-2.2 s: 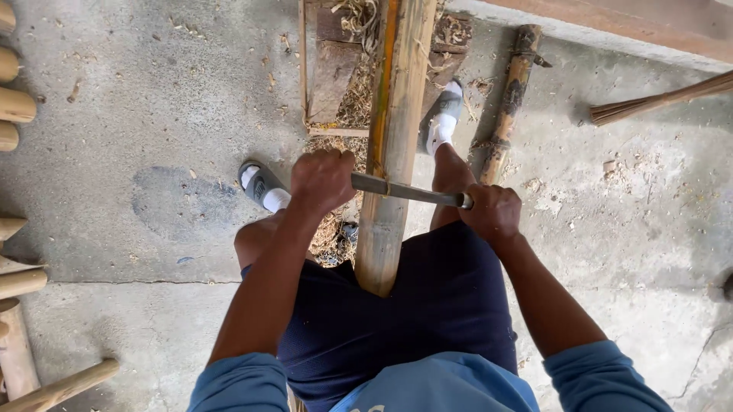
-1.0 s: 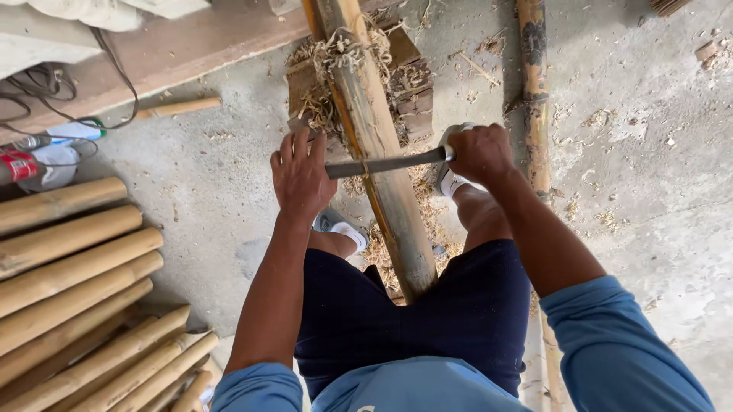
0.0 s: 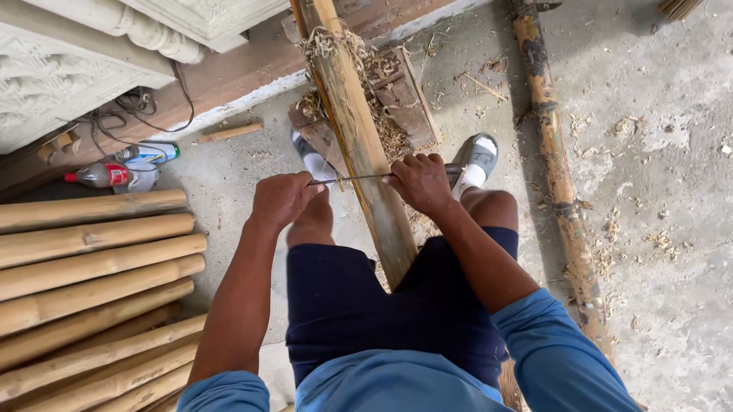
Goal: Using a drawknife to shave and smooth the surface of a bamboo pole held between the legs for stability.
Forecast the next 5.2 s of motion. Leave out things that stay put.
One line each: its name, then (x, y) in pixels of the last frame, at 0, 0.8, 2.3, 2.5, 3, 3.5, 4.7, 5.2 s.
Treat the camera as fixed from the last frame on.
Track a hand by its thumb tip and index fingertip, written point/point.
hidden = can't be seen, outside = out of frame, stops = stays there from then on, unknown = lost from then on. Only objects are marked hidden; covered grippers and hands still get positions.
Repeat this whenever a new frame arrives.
long curved knife with dark handle: (366, 176) (355, 61) (403, 234) (407, 242) (398, 199) (397, 191) (404, 210) (400, 215)
left hand: (322, 187)/(305, 191) (329, 74)/(304, 85) (373, 250)/(351, 260) (373, 257)/(356, 263) (366, 216)/(347, 226) (363, 206)/(343, 216) (365, 229)/(347, 239) (362, 228)/(344, 236)
right hand: (384, 179)/(397, 174) (375, 61)/(404, 61) (415, 235)/(436, 234) (424, 244)/(438, 241) (411, 200)/(431, 199) (406, 190)/(430, 191) (404, 207)/(427, 211) (403, 215)/(426, 219)

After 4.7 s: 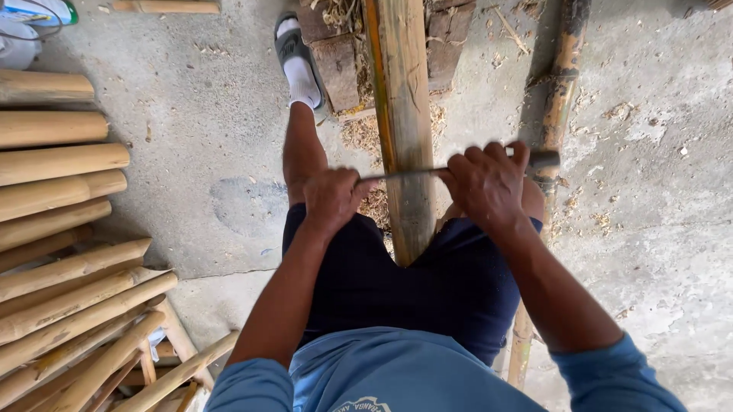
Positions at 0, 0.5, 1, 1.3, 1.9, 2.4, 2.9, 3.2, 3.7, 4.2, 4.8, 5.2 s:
long curved knife with dark handle: (429, 172) (426, 178) (422, 142) (421, 183) (417, 203) (419, 194) (419, 168) (416, 196) (415, 201) (417, 96) outside (425, 41)
left hand: (378, 185)/(350, 193) (375, 185)/(349, 189) (376, 158)/(348, 165) (378, 194)/(351, 197) (371, 211)/(344, 216) (376, 201)/(348, 205) (380, 182)/(353, 182) (379, 213)/(354, 217) (375, 216)/(350, 223) (375, 108)/(344, 113) outside (390, 42)/(359, 30)
right hand: (435, 170)/(460, 178) (431, 178)/(457, 188) (429, 146)/(455, 157) (430, 186)/(452, 191) (424, 204)/(446, 207) (429, 198)/(449, 201) (427, 173)/(446, 175) (427, 196)/(441, 194) (426, 201)/(442, 201) (431, 100)/(452, 105) outside (449, 46)/(465, 66)

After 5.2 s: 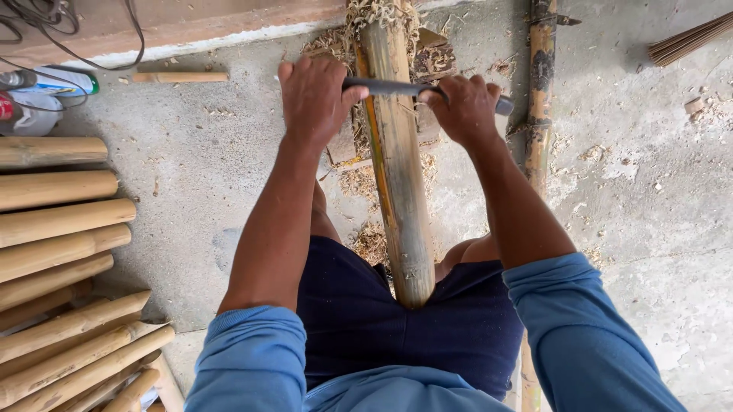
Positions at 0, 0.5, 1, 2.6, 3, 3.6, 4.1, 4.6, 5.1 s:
long curved knife with dark handle: (403, 88) (412, 217) (399, 203) (364, 23) (374, 121) (383, 106) (378, 21) (384, 200) (382, 65)
left hand: (371, 91)/(342, 82) (372, 225)/(352, 226) (337, 189)/(335, 180) (295, 49)/(285, 41) (312, 132)/(295, 127) (320, 116)/(306, 115) (307, 36)/(288, 35) (318, 202)/(307, 199) (309, 51)/(301, 54)
right hand: (426, 91)/(443, 108) (427, 217)/(448, 223) (446, 215)/(448, 204) unknown

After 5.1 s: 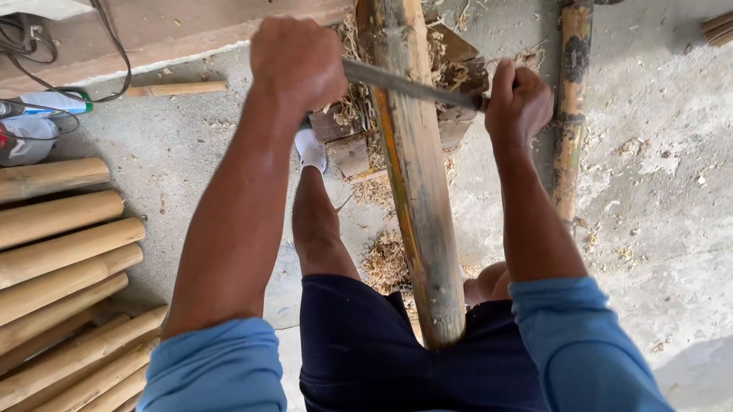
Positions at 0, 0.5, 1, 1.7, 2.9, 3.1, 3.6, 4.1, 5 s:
long curved knife with dark handle: (412, 88) (417, 121) (414, 123) (434, 252) (458, 264) (449, 208) (455, 216) (452, 174) (444, 185)
left hand: (327, 81)/(318, 85) (326, 91)/(320, 101) (325, 86)/(320, 94) (369, 252)/(360, 248) (406, 277)/(396, 274) (397, 228)/(386, 233) (399, 234)/(391, 234) (392, 200)/(383, 201) (402, 220)/(394, 223)
right hand: (510, 64)/(505, 100) (503, 97)/(496, 129) (506, 107)/(497, 138) (486, 233)/(510, 245) (495, 234)/(537, 261) (500, 171)/(529, 183) (507, 177)/(542, 206) (511, 124)/(542, 153) (492, 130)/(513, 154)

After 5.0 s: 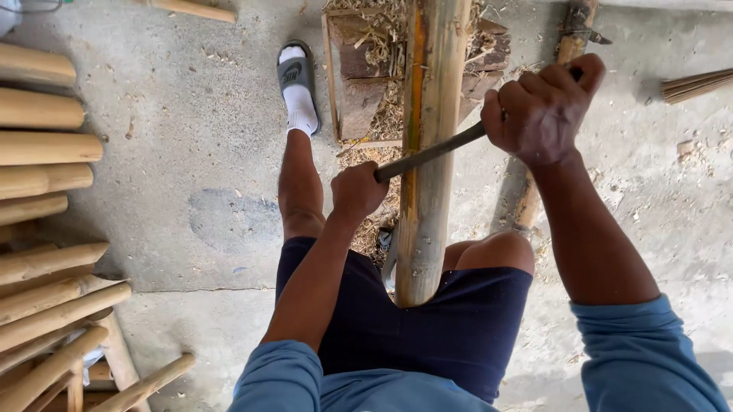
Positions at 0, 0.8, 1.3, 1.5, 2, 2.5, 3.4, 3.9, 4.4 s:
long curved knife with dark handle: (441, 149) (439, 173) (453, 88) (457, 56) (448, 155) (452, 173) (463, 122) (454, 136) (463, 79)
left hand: (386, 183)/(377, 186) (389, 201)/(381, 206) (396, 130)/(388, 142) (399, 104)/(392, 115) (391, 184)/(381, 188) (389, 196)/(380, 199) (400, 151)/(390, 158) (395, 171)/(387, 176) (397, 111)/(388, 118)
right hand: (505, 94)/(515, 122) (488, 103)/(500, 128) (528, 14)/(526, 30) (532, 7)/(529, 27) (515, 95)/(522, 125) (519, 115)/(524, 146) (541, 48)/(545, 76) (518, 55)/(525, 87) unknown

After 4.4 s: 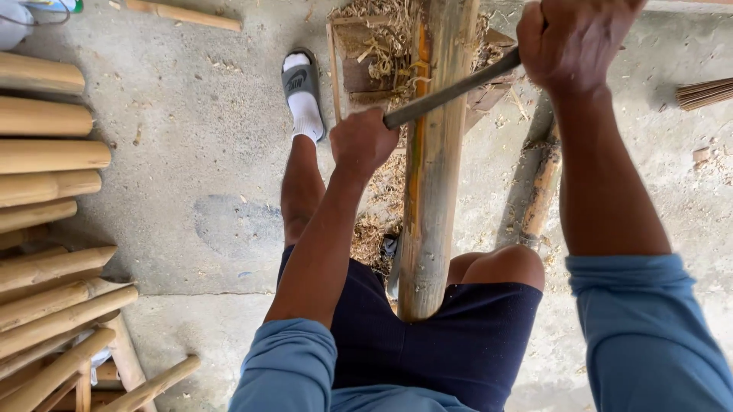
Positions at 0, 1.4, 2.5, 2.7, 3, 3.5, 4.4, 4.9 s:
long curved knife with dark handle: (458, 89) (454, 197) (447, 256) (447, 254) (453, 140) (454, 183) (411, 134) (434, 129)
partly shaved bamboo pole with orange strip: (435, 143) (435, 143) (435, 143) (435, 143) (435, 143) (435, 143) (431, 157) (417, 145)
left hand: (391, 125)/(383, 132) (397, 225)/(382, 225) (390, 269)/(378, 266) (392, 270)/(381, 266) (389, 164)/(380, 165) (391, 203)/(380, 200) (438, 256)/(426, 231) (438, 249)/(383, 232)

